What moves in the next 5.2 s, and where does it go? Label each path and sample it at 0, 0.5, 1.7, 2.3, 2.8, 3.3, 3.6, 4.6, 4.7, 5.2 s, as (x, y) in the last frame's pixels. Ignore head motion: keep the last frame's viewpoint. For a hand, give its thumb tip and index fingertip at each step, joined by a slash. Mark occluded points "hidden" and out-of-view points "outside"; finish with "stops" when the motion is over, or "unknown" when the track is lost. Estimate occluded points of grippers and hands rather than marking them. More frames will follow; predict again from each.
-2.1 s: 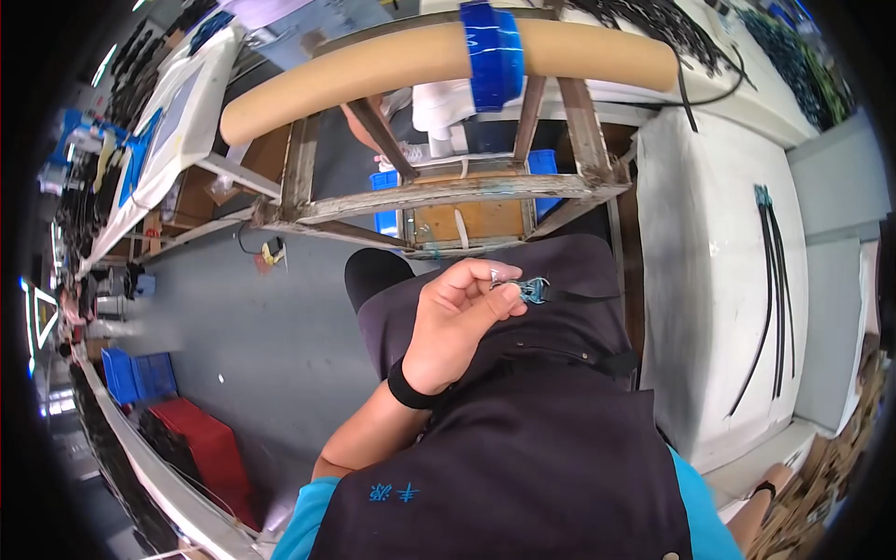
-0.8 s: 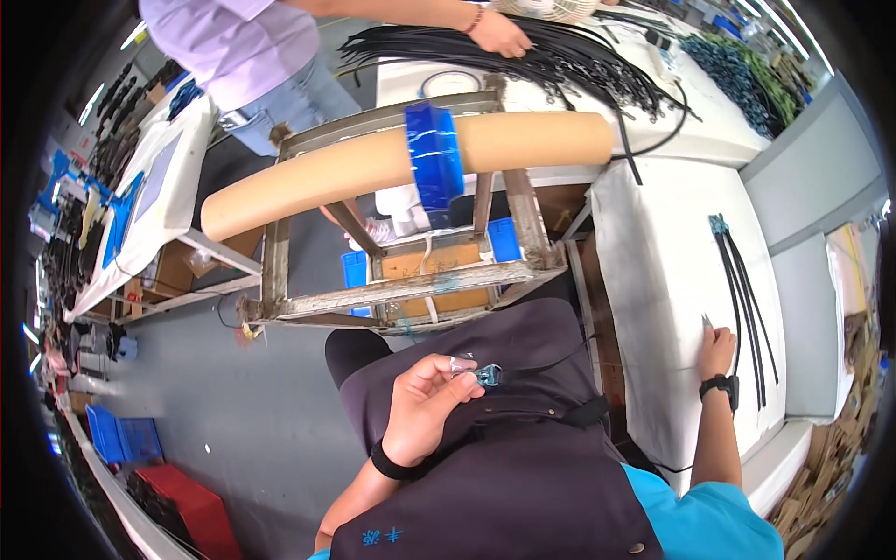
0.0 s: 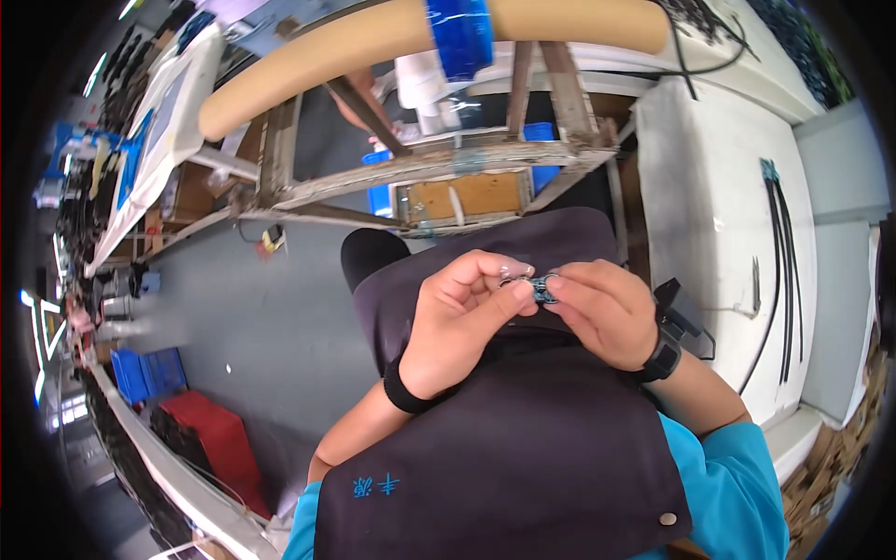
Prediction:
black strap with metal clasp: (549, 290) (567, 304) (775, 192) (773, 189) hidden hidden hidden hidden hidden hidden
black strap with metal clasp: hidden hidden hidden hidden hidden hidden outside hidden (609, 188) (412, 330)
left hand: (519, 290)/(519, 271) (506, 327)/(519, 238) (430, 255)/(444, 247) (462, 250)/(469, 241) (456, 258)/(464, 248) (445, 268)/(451, 258) (446, 268)/(452, 258) (482, 294)/(495, 271) (468, 324)/(481, 284) (392, 324)/(384, 323)
right hand: (557, 307)/(549, 289) (582, 298)/(570, 310) (777, 190)/(781, 186) (762, 183)/(781, 177) (742, 107)/(743, 104) outside outside unknown

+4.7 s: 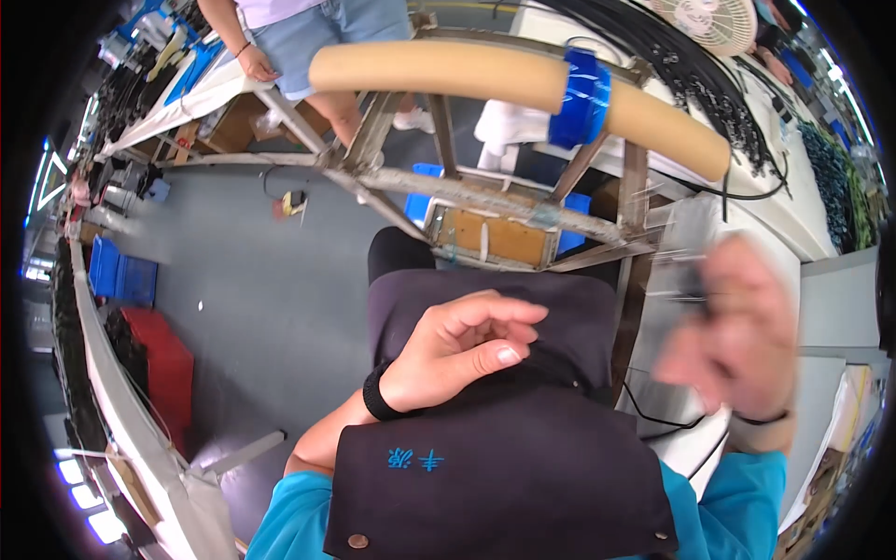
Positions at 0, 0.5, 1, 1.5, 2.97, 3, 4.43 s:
black strap with metal clasp: (696, 287) (467, 335) (477, 331) (492, 328) (563, 291) (559, 289) (551, 303)
left hand: (520, 347)/(537, 319) (451, 323)/(442, 320) (438, 303)/(429, 302) (473, 325)/(468, 310) (523, 300)/(527, 287) (522, 303)/(526, 292) (532, 309)/(527, 289)
right hand: (756, 304)/(721, 306) (497, 341)/(501, 297) (517, 359)/(525, 332) (479, 343)/(489, 312) (556, 310)/(564, 281) (554, 308)/(561, 279) (547, 318)/(554, 291)

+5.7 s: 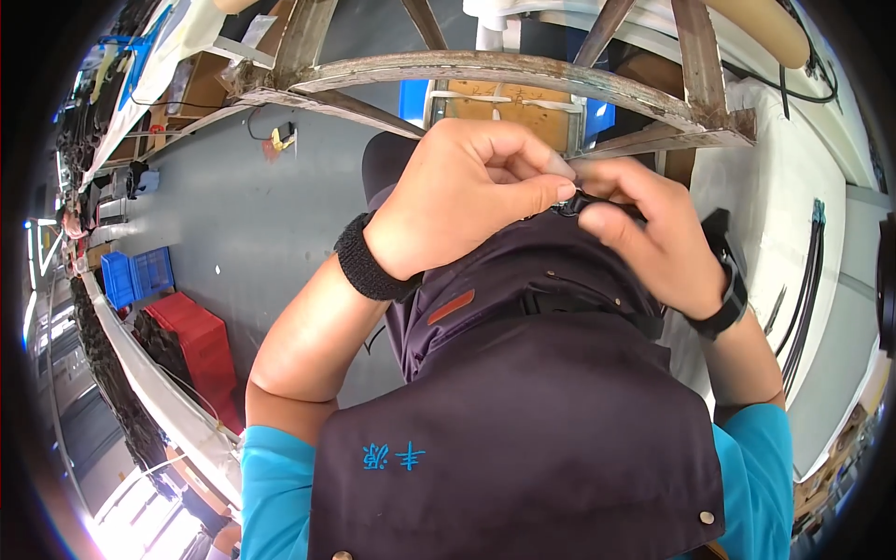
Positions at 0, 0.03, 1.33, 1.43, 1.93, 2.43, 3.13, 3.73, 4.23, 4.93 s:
metal thread snips: (774, 309) (774, 309) (774, 309) (774, 309) (774, 309) (774, 309) (774, 309) (774, 309) (742, 278) (637, 201)
black strap with metal clasp: (588, 204) (592, 205) (612, 223) (617, 215) (617, 212) (610, 228) (608, 230) (596, 221) (581, 234) (611, 251)
strip of clear blue film: (566, 200) (567, 199) (594, 147) (588, 144) (594, 174) (583, 176) (584, 172) (583, 210) (512, 151) (562, 187)
left hand: (555, 192)/(556, 177) (555, 190)/(556, 176) (579, 174)/(576, 169) (575, 158)/(577, 165) (577, 187)/(584, 185) (574, 194)/(580, 182) (556, 180)/(566, 189) (555, 209)/(562, 186) (514, 200)/(520, 182) (537, 220)/(543, 198)
right hand: (582, 219)/(588, 189) (583, 220)/(592, 174) (609, 244)/(617, 203) (615, 231)/(622, 199) (622, 210)/(628, 221) (621, 227)/(645, 235) (589, 249)/(599, 213) (604, 194)/(597, 221) (770, 273)/(782, 272) (655, 203)/(630, 222)

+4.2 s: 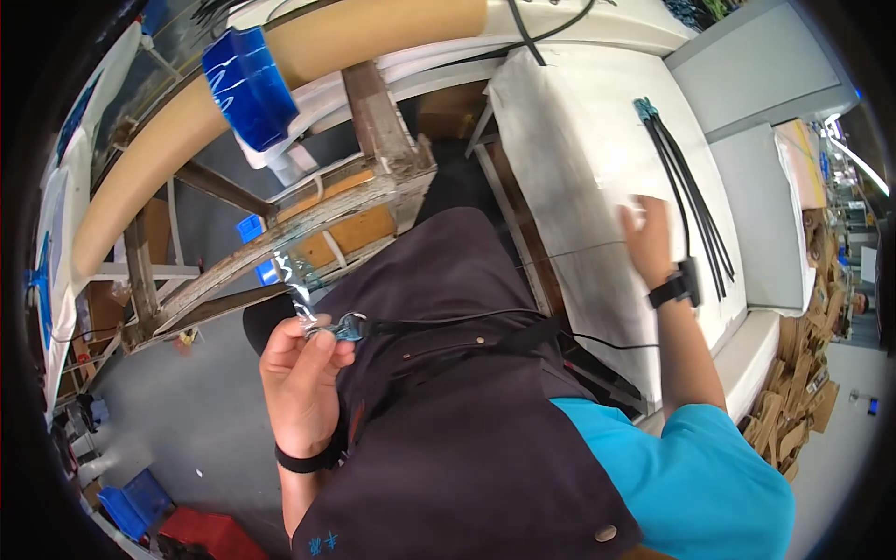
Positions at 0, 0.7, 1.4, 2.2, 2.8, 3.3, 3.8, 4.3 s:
metal thread snips: (498, 281) (384, 290) (564, 221) (662, 251) stops
black strap with metal clasp: (385, 326) (404, 329) (403, 336) (428, 344) (814, 277) (764, 166) (666, 134) (654, 125)
strip of clear blue film: (301, 301) (345, 306) hidden hidden hidden hidden hidden hidden
left hand: (321, 335)/(320, 318) (343, 339)/(340, 321) (341, 350)/(338, 335) (395, 335)/(393, 334) (364, 318)/(370, 279) (360, 315)/(363, 289) (369, 308)/(368, 287) (389, 294)/(389, 274)
right hand: (625, 208)/(637, 197) (418, 269)/(420, 290) (579, 220)/(568, 237) (436, 363)/(423, 340) (855, 223)/(837, 204) (756, 161)/(762, 153) (659, 126)/(665, 123) (644, 122)/(653, 116)

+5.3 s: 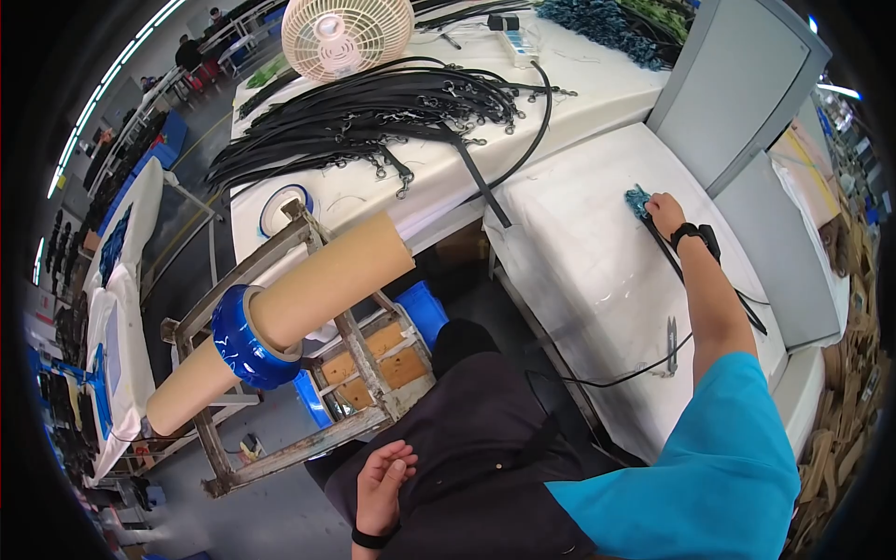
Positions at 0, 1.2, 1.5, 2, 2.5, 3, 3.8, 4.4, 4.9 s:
black strap with metal clasp: hidden hidden hidden hidden hidden (335, 147) outside (358, 13) (388, 36)
right hand: (647, 203)/(650, 204) (624, 192)/(639, 169) (499, 179)/(495, 172) (354, 140)/(336, 141) (343, 138)/(315, 147) (337, 142)/(329, 141) outside unknown

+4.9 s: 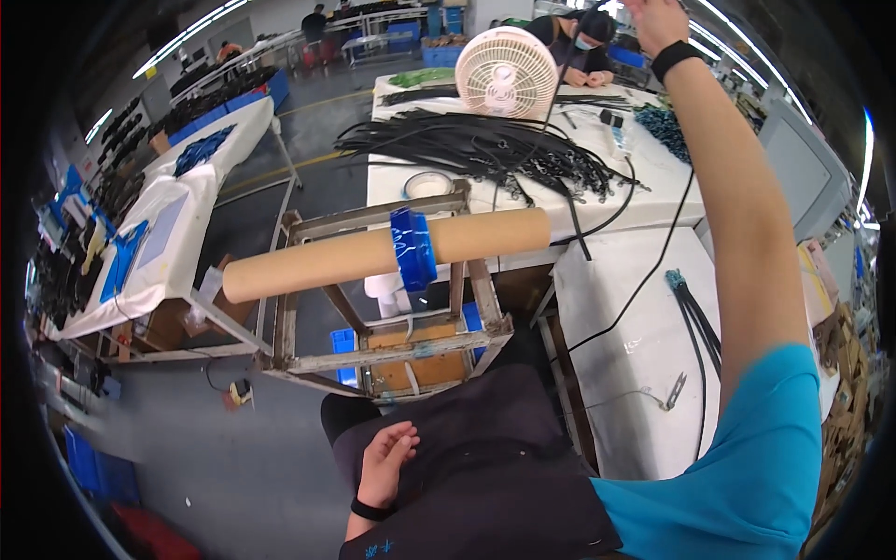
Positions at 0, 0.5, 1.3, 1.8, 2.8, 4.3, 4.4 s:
black strap with metal clasp: (552, 105) (535, 124) (547, 111) (543, 111) (491, 243) (653, 452) (619, 441)
left hand: (406, 439)/(407, 426) (440, 436)/(441, 419) (473, 304)/(472, 283) (486, 262)/(484, 244) (492, 286)/(497, 282) (571, 467)/(581, 418) (520, 469)/(526, 451)
right hand: outside (640, 6)/(631, 9) outside (654, 1)/(637, 4) (498, 206)/(504, 214) unknown

